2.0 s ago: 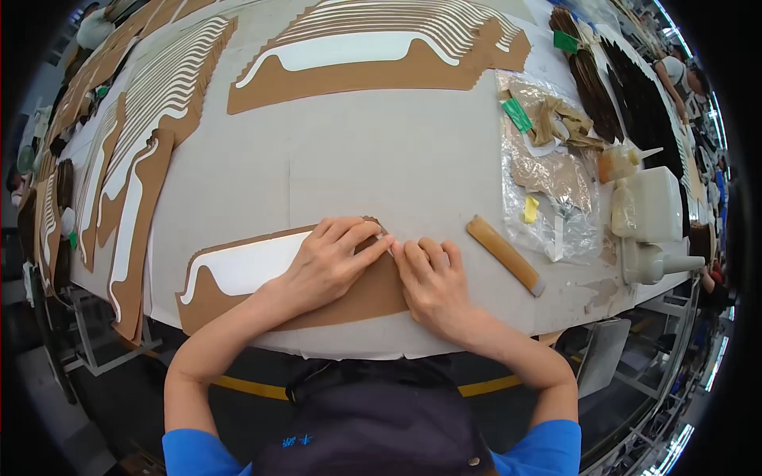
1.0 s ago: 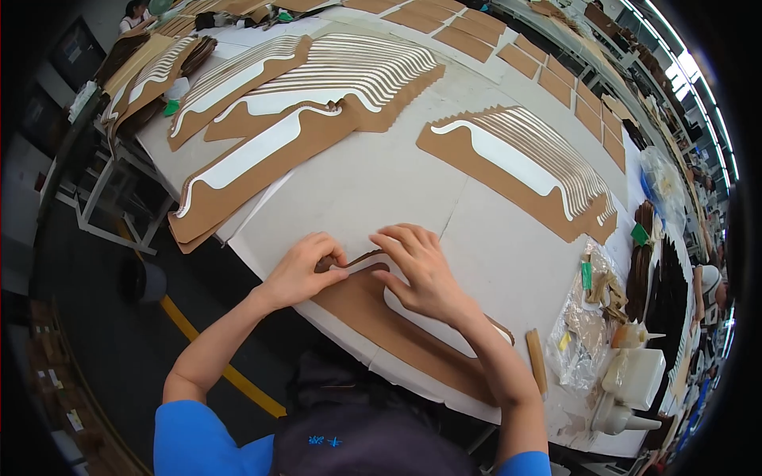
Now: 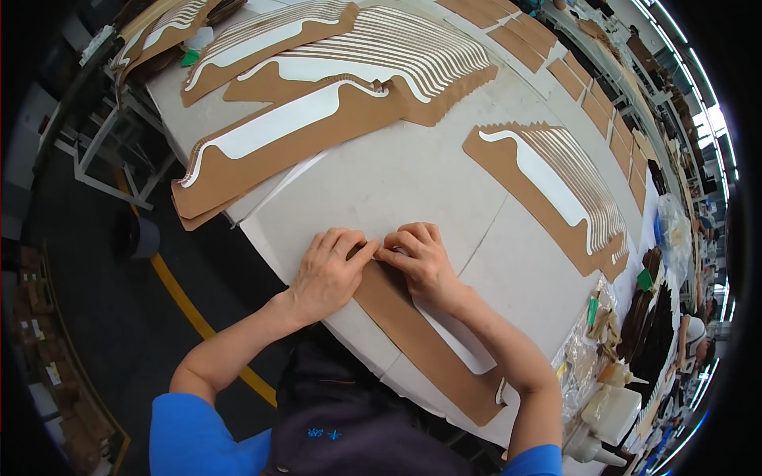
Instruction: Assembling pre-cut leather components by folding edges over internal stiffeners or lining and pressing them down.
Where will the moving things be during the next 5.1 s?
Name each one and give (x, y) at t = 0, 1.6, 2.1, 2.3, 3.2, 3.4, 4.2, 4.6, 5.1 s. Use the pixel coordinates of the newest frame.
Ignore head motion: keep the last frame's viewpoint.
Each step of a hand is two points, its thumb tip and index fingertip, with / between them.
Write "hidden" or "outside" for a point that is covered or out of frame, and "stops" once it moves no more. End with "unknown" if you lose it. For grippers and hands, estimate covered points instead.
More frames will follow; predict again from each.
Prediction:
brown leather piece with white stiffener: (423, 324) (400, 299) (397, 302) (387, 305) (381, 313) (380, 314) (375, 317) (373, 314) (369, 309)
flat bamboo folding tool: hidden (535, 384) (512, 387) (511, 394) (518, 385) (522, 377) (528, 339) (525, 327) (514, 307)
left hand: (355, 262)/(374, 242) (330, 194)/(339, 187) (458, 365)/(474, 347) (446, 375)/(463, 357) (437, 386)/(462, 367) (437, 386)/(463, 365) (438, 385)/(457, 360) (436, 381)/(451, 354) (428, 366)/(442, 341)
right hand: (399, 263)/(376, 255) (527, 390)/(540, 377) (491, 391)/(501, 369) (482, 399)/(489, 378) (485, 398)/(493, 373) (489, 394)/(494, 369) (496, 365)/(497, 354) (492, 354)/(489, 342) (484, 334)/(480, 324)

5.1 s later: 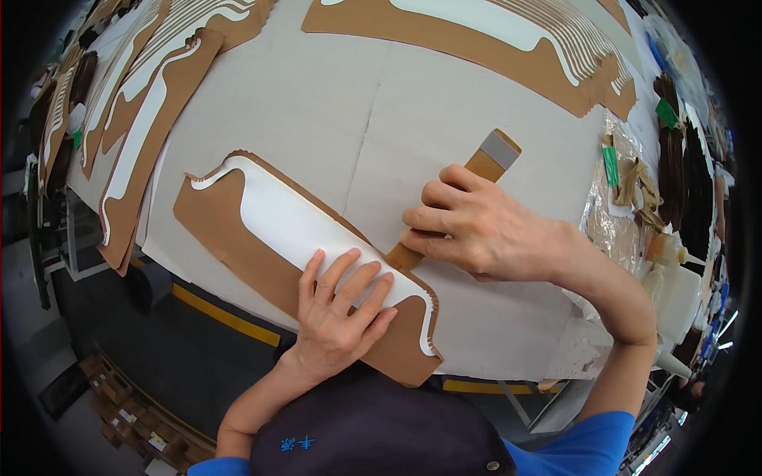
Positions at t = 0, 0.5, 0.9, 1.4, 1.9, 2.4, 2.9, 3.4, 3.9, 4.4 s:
brown leather piece with white stiffener: (295, 262) (300, 260) (303, 263) (301, 262) (311, 290) (304, 291) (306, 295) (300, 294) (305, 291) (315, 291)
flat bamboo folding tool: (455, 201) (315, 144) (174, 123) (109, 133) (100, 172) (118, 136) (148, 114) (138, 122) (156, 144) (458, 314)
left hand: (384, 308)/(382, 276) (336, 263)/(336, 238) (314, 243)/(290, 206) (304, 237)/(272, 198) (323, 281)/(290, 237) (321, 279)/(278, 227) (321, 280)/(276, 230) (314, 274)/(271, 231) (288, 265)/(262, 237) (268, 248)/(265, 229)
right hand: (439, 249)/(424, 238) (386, 202)/(366, 197) (337, 171)/(311, 162) (305, 145)/(277, 141) (323, 191)/(299, 182) (317, 174)/(285, 173) (287, 171)/(283, 174) (268, 176)/(276, 173) (241, 192)/(234, 187) (502, 263)/(507, 234)

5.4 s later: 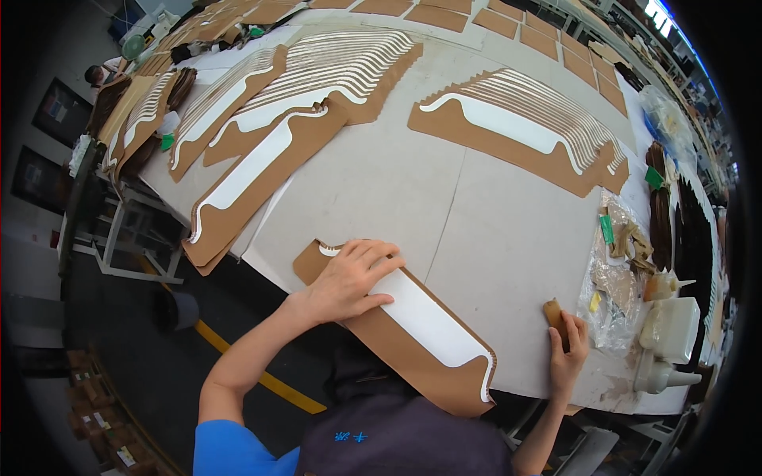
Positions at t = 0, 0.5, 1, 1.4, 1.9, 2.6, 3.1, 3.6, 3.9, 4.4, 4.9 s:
brown leather piece with white stiffener: (399, 321) (391, 337) (239, 189) stops
brown leather piece with white stiffener: (502, 137) (502, 137) (502, 137) (502, 137) (504, 140) (702, 123) (437, 293) (430, 299) (436, 298) (406, 274) (426, 283)
left hand: (390, 293)/(396, 265) (376, 298)/(375, 285) (195, 205)/(196, 198) (382, 157)/(381, 149) (444, 161)/(445, 154) (454, 167)/(449, 141) (374, 204)/(383, 218) (349, 241)/(361, 212) (353, 243)/(362, 213) (315, 208)/(328, 188) (474, 303)/(494, 297)
right hand: (553, 333)/(563, 314) (553, 299)/(559, 284) (469, 163)/(467, 157) (463, 163)/(458, 159) (453, 158)/(453, 156) (724, 182)/(713, 146) (426, 307)/(430, 296) (371, 240)/(372, 232) (370, 246)/(369, 238) (602, 315)/(599, 314) (530, 344)/(541, 336)

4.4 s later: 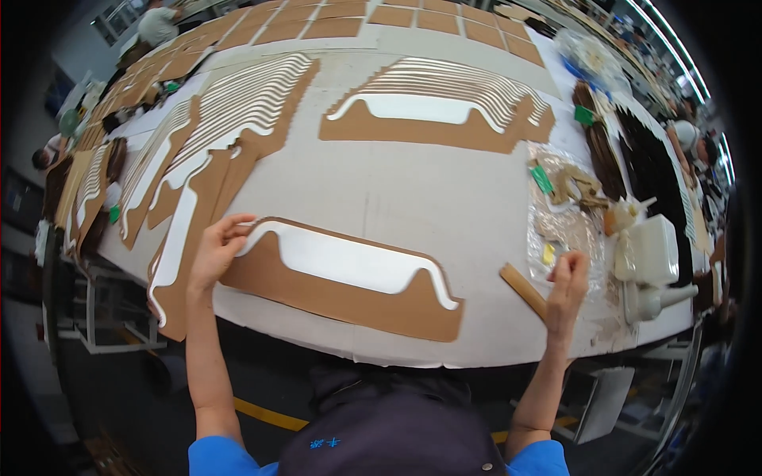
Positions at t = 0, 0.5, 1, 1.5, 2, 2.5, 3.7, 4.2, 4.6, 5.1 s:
brown leather piece with white stiffener: (341, 280) (362, 283) (363, 288) (364, 285) (370, 278) (368, 278) (355, 273) (372, 283) (356, 289) (354, 286)
left hand: (249, 241)/(257, 219) (419, 290)/(438, 279) (430, 286)/(427, 289) (432, 287)/(430, 284) (441, 286)/(444, 283) (437, 284)/(442, 289) (307, 264)/(309, 247) (287, 270)/(277, 262) (287, 269)/(284, 263) (295, 270)/(291, 265)
right hand: (559, 265)/(556, 264) (491, 314)/(499, 303) (437, 321)/(450, 296) (440, 316)/(448, 296) (456, 298)/(458, 294) (460, 303)/(456, 291) (459, 315)/(454, 288) (503, 296)/(493, 281) (313, 259)/(294, 246) (310, 259)/(304, 260)

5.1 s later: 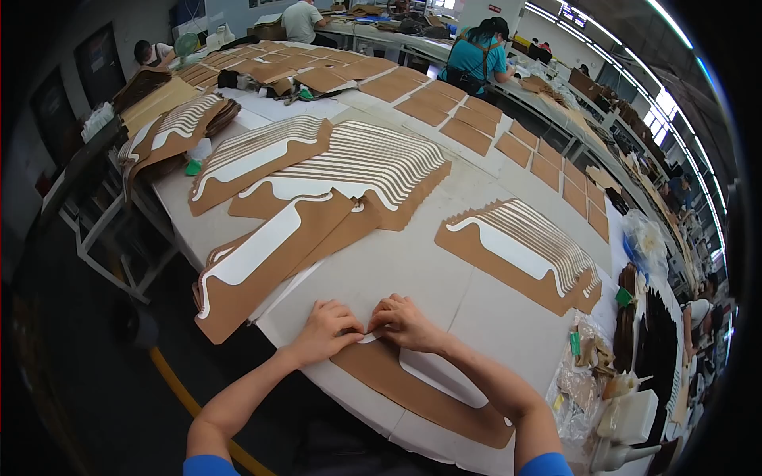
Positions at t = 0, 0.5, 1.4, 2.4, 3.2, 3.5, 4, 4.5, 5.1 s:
left hand: (359, 339)/(357, 333) (352, 332)/(352, 330) (352, 346)/(359, 329) (344, 339)/(351, 331) (463, 409)/(477, 399) (465, 416)/(479, 401) (463, 416)/(479, 402) (460, 421)/(479, 402) (456, 424)/(478, 404)
right hand: (376, 335)/(371, 333) (375, 334)/(369, 331) (379, 336)/(361, 326) (451, 349)/(446, 331) (497, 427)/(501, 410) (493, 425)/(495, 411) (496, 420)/(498, 407) (497, 420)/(497, 406) (496, 424)/(497, 413)

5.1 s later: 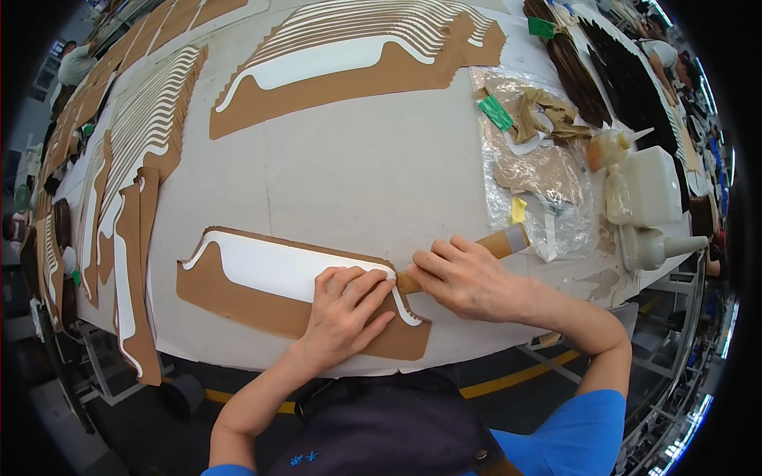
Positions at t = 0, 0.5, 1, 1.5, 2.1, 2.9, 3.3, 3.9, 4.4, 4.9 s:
brown leather piece with white stiffener: (295, 297) (295, 299) (295, 300) (297, 300) (291, 299) (282, 298) (279, 296) (274, 294) (293, 330) (288, 332)
flat bamboo folding tool: (463, 259) (459, 250) (443, 228) (433, 217) (399, 202) (322, 195) (266, 191) (206, 189) (221, 222) (198, 222)
left hand: (385, 314)/(390, 281) (383, 317)/(389, 283) (384, 318)/(385, 282) (383, 319)/(384, 283) (373, 317)/(362, 282) (320, 295)/(302, 270) (290, 285)/(265, 260) (272, 279)/(237, 252) (300, 316)/(268, 286) (292, 315)/(258, 285)
right hand: (439, 289)/(429, 275) (435, 283)/(414, 268) (430, 271)/(414, 261) (422, 266)/(403, 259) (405, 258)/(392, 256) (346, 240)/(325, 244) (307, 224)/(284, 235) (253, 213)/(235, 221) (276, 245)/(256, 254) (255, 244)/(247, 255)

